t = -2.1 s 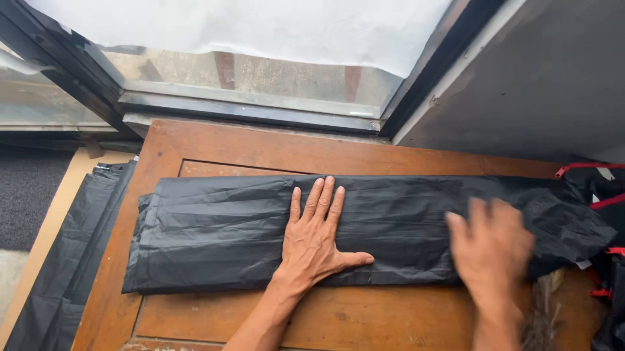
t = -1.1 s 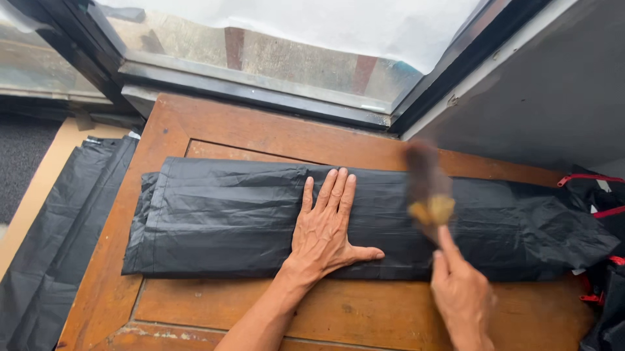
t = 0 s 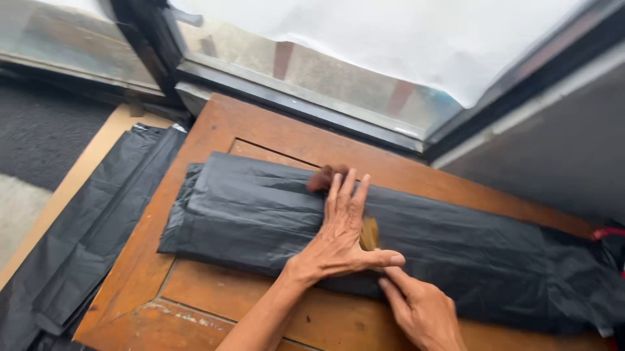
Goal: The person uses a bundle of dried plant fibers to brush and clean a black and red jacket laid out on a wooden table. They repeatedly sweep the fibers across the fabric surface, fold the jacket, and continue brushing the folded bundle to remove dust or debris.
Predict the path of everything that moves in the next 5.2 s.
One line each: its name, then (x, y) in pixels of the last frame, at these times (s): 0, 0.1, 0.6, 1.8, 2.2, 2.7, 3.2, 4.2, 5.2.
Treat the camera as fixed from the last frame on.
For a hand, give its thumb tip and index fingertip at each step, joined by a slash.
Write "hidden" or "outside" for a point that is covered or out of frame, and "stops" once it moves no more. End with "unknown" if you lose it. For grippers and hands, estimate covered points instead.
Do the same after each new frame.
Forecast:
black and red jacket: (391, 239) (391, 239) (391, 239) (391, 239) (391, 239) (391, 239) (391, 242) (381, 228) (337, 260)
brown and yellow fiber brush: (363, 229) (382, 213) (373, 210) (241, 219) (388, 232) (602, 344) (600, 350) stops
left hand: (397, 264)/(367, 179) (377, 228)/(349, 167) (237, 162)/(250, 151) (226, 183)/(204, 157) (242, 184)/(223, 162) (362, 308)/(377, 266) (372, 273)/(389, 272) (357, 238)/(370, 226) (315, 220)/(312, 197)
right hand: (390, 282)/(385, 256) (398, 265)/(399, 233) (382, 261)/(387, 227) (253, 286)/(256, 241) (393, 294)/(401, 258) outside (497, 316)/(490, 272) (510, 296)/(482, 250) (441, 268)/(449, 234)

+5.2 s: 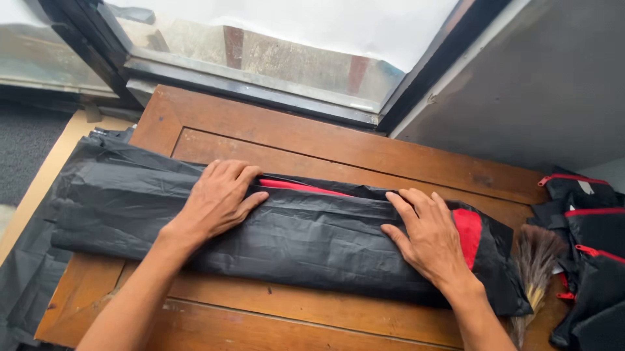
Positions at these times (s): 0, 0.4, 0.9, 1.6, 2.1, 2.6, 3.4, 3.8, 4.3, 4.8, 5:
black and red jacket: (298, 234) (300, 225) (292, 221) (290, 220) (324, 221) (247, 199) (241, 231) (290, 223) (299, 224) (282, 220) (276, 221)
left hand: (264, 195)/(259, 173) (262, 168)/(254, 169) (359, 220)/(360, 190) (357, 221)/(358, 188) (350, 207)/(347, 172) (265, 181)/(285, 166) (222, 222)/(253, 181) (309, 205)/(316, 178) (319, 202)/(319, 173) (373, 205)/(367, 179) (366, 201)/(365, 177)
right hand: (387, 224)/(390, 191) (385, 199)/(396, 189) (412, 210)/(429, 187) (434, 253)/(433, 236) (349, 253)/(377, 235) (274, 261)/(285, 221) (332, 262)/(296, 240) (377, 279)/(365, 235) (332, 235)/(348, 194) (352, 230)/(354, 199) (379, 195)/(380, 175)

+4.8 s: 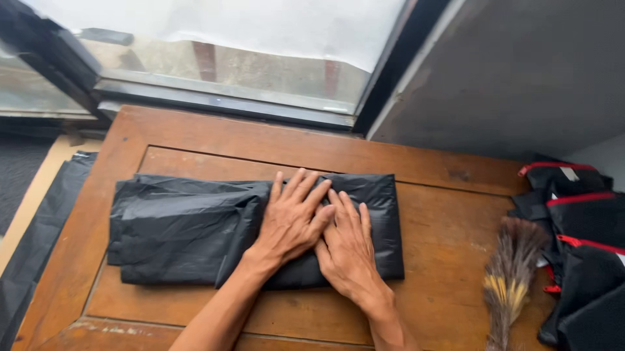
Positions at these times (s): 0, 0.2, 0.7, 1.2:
black and red jacket: (259, 230) (254, 228) (241, 207) (241, 201)
left hand: (334, 211)/(328, 184) (329, 207)/(328, 182) (318, 196)/(316, 168) (314, 189)/(314, 161)
right hand: (317, 237)/(318, 206) (342, 200)/(343, 179) (331, 184)/(340, 166) (333, 180)/(340, 163)

